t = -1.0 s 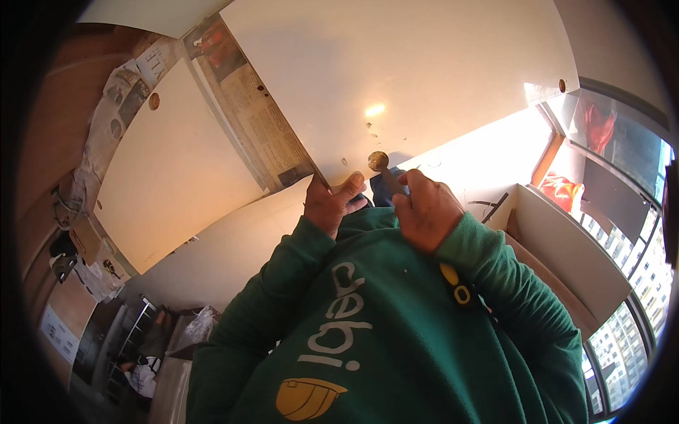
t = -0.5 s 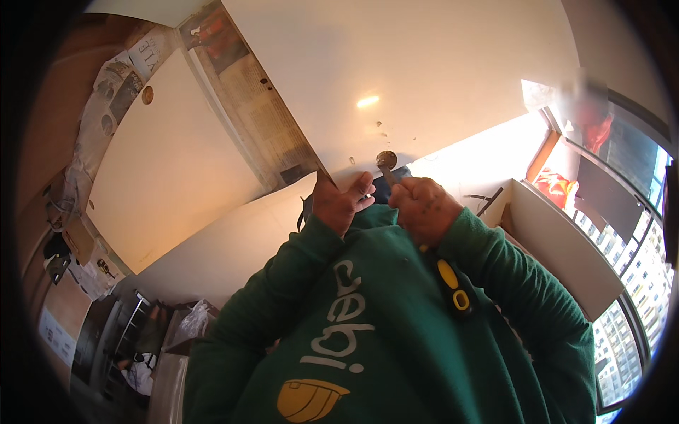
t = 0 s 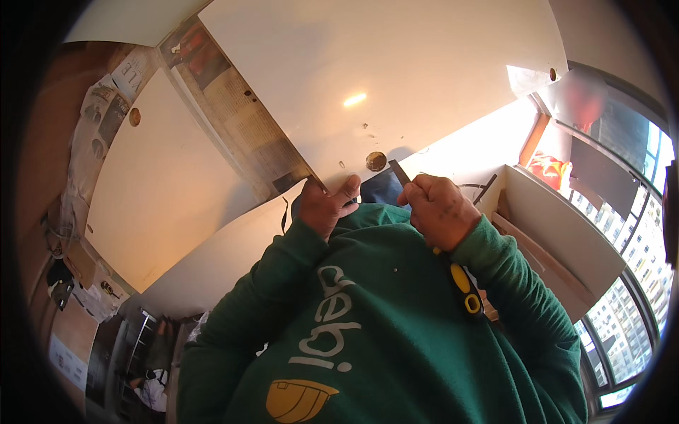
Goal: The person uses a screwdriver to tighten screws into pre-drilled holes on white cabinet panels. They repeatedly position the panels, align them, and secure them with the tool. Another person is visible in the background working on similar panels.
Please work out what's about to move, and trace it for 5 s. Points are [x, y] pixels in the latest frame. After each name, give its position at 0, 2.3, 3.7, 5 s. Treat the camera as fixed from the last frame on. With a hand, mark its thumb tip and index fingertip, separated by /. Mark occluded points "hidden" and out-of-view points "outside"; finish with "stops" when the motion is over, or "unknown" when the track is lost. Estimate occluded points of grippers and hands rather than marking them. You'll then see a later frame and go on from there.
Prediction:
chisel with black and yellow handle: [435, 244] [366, 241] [382, 245] [365, 250]
left hand: [358, 178]/[349, 171] [342, 168]/[336, 178] [338, 164]/[324, 156] [356, 140]/[369, 116]
right hand: [404, 200]/[403, 208] [348, 204]/[345, 201] [383, 200]/[359, 202] [359, 203]/[350, 214]

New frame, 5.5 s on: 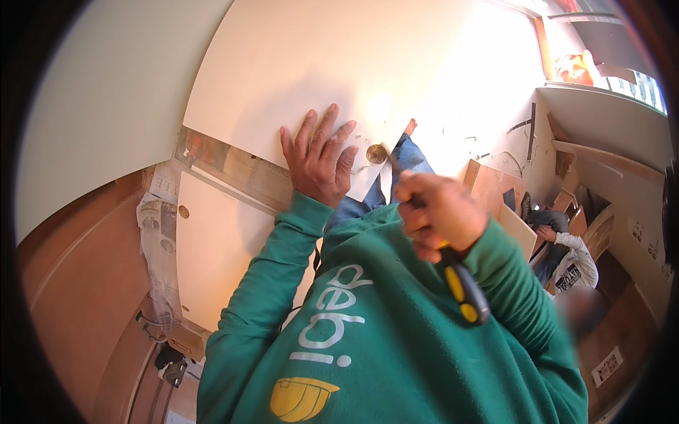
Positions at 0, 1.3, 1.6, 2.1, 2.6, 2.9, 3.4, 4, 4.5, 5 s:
chisel with black and yellow handle: [440, 244] [465, 80] [413, 77] [366, 74] [321, 93] [326, 87] [336, 85] [345, 74] [327, 88] [338, 86]
left hand: [356, 154]/[350, 131] [354, 173]/[361, 184] [356, 159]/[362, 165] [346, 162]/[357, 160] [339, 160]/[341, 163] [337, 161]/[339, 168] [337, 164]/[341, 166] [340, 162]/[343, 164] [341, 164]/[346, 165] [334, 161]/[341, 164]
right hand: [405, 180]/[407, 201] [445, 95]/[410, 106] [399, 102]/[373, 118] [371, 121]/[360, 127] [344, 114]/[340, 134] [355, 124]/[340, 126] [358, 132]/[346, 120] [360, 109]/[352, 117] [356, 126]/[349, 128] [365, 129]/[354, 112]

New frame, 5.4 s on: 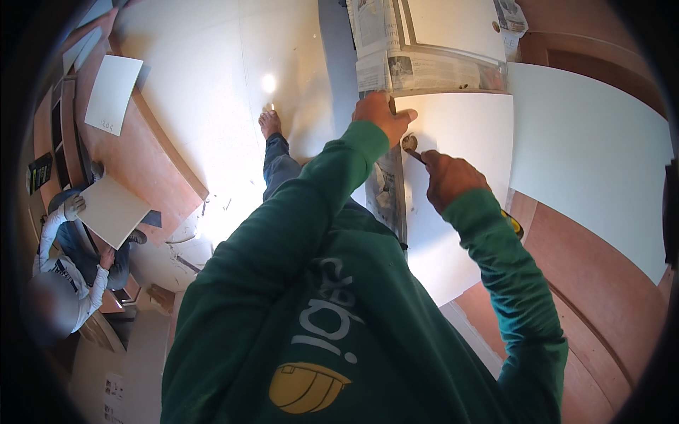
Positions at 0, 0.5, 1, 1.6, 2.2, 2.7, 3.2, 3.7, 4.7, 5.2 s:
chisel with black and yellow handle: [467, 191] [480, 157] [483, 147] [502, 195] [480, 185] [479, 142] [479, 146] [475, 160] [482, 142] [482, 148]
left hand: [412, 115]/[392, 110] [416, 117]/[407, 91] [411, 116]/[407, 92] [405, 139]/[412, 124] [421, 230]/[439, 234] [403, 106]/[375, 98] [402, 108]/[387, 105] [414, 108]/[395, 105] [408, 110]/[390, 108] [410, 109]/[391, 112]
right hand: [437, 169]/[430, 159] [449, 153]/[441, 143] [445, 146]/[437, 137] [482, 176]/[477, 163] [460, 172]/[458, 165] [439, 136]/[443, 137] [441, 140]/[443, 136] [449, 145]/[453, 141] [437, 139]/[446, 144] [440, 143]/[448, 147]

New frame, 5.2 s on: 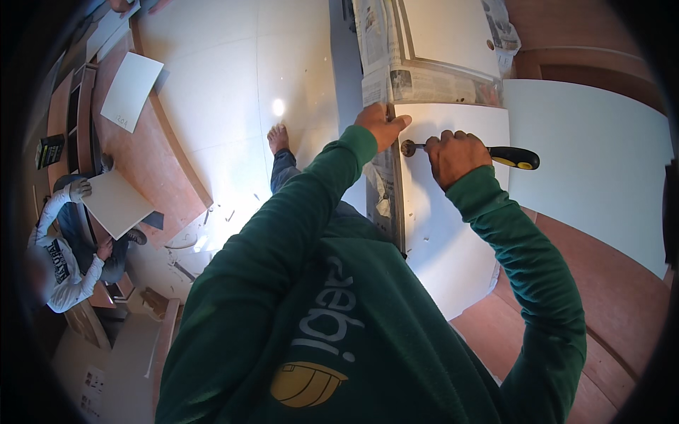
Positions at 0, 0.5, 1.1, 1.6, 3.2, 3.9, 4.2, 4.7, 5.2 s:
chisel with black and yellow handle: [475, 152] [472, 156] [475, 144] [433, 219] [360, 175] [346, 146] [341, 160] [351, 151] [367, 142]
left hand: [408, 121]/[391, 125] [407, 123]/[390, 121] [404, 120]/[388, 119] [400, 121]/[385, 123] [372, 142]/[357, 136] [381, 131]/[351, 122] [386, 128]/[354, 116] [386, 125]/[354, 116] [383, 124]/[352, 112]
right hand: [435, 149]/[443, 153] [429, 154]/[437, 149] [431, 143]/[438, 142] [428, 194]/[423, 176] [389, 158]/[380, 151] [382, 140]/[377, 145] [375, 152]/[370, 155] [367, 133]/[369, 140] [390, 133]/[383, 138]

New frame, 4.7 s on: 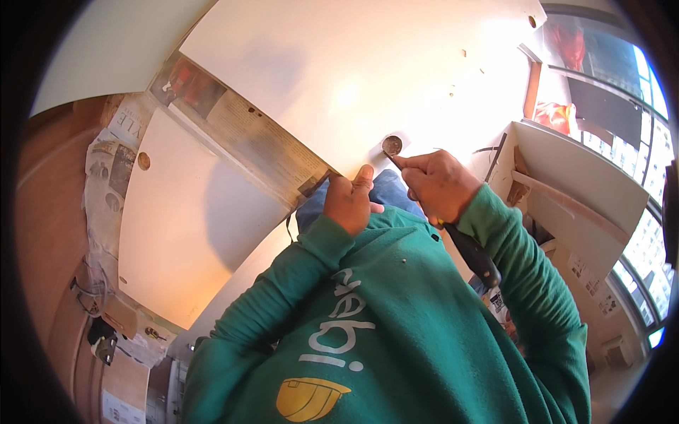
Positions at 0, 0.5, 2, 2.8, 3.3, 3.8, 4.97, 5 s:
chisel with black and yellow handle: [442, 220] [438, 226] [434, 227] [474, 185] [482, 144] [481, 130] [510, 121] [507, 120]
left hand: [367, 162]/[366, 179] [369, 168]/[368, 187] [370, 171]/[365, 190] [375, 159]/[366, 163] [352, 159]/[359, 148] [356, 154]/[365, 149] [390, 154]/[386, 143] [389, 154]/[388, 145]
right hand: [412, 204]/[408, 188] [403, 191]/[405, 186] [408, 182]/[401, 163] [443, 172]/[419, 144] [429, 146]/[413, 140] [437, 134]/[418, 128] [491, 122]/[462, 96] [492, 122]/[462, 97]

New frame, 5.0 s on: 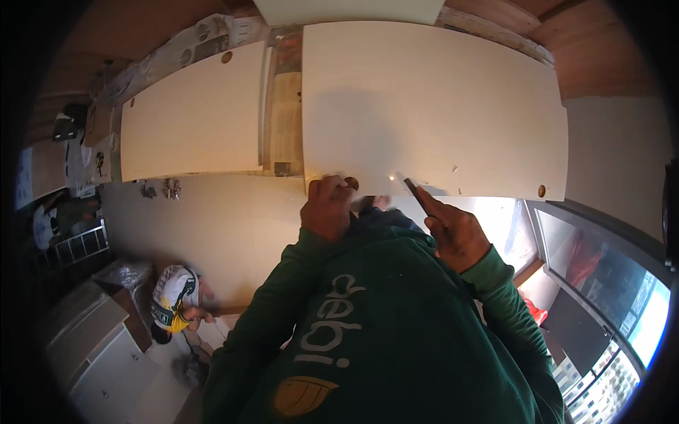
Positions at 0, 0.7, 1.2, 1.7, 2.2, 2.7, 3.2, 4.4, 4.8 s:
chisel with black and yellow handle: [447, 229] [419, 234] [416, 229] [418, 230] [430, 205] [382, 120] [396, 136] [410, 184] [488, 250]
left hand: [348, 200]/[352, 192] [338, 182]/[345, 181] [346, 181]/[353, 183] [356, 190]/[359, 192] [351, 182]/[348, 177] [342, 173]/[346, 178] [340, 168]/[342, 181] [331, 172]/[333, 175] [378, 201]/[392, 208]
right hand: [433, 223]/[422, 188] [388, 214]/[378, 194] [380, 208]/[382, 205] [386, 207]/[384, 196] [397, 195]/[383, 182] [365, 161]/[365, 157] [368, 165]/[371, 152] [383, 198]/[378, 191] [463, 241]/[465, 230]

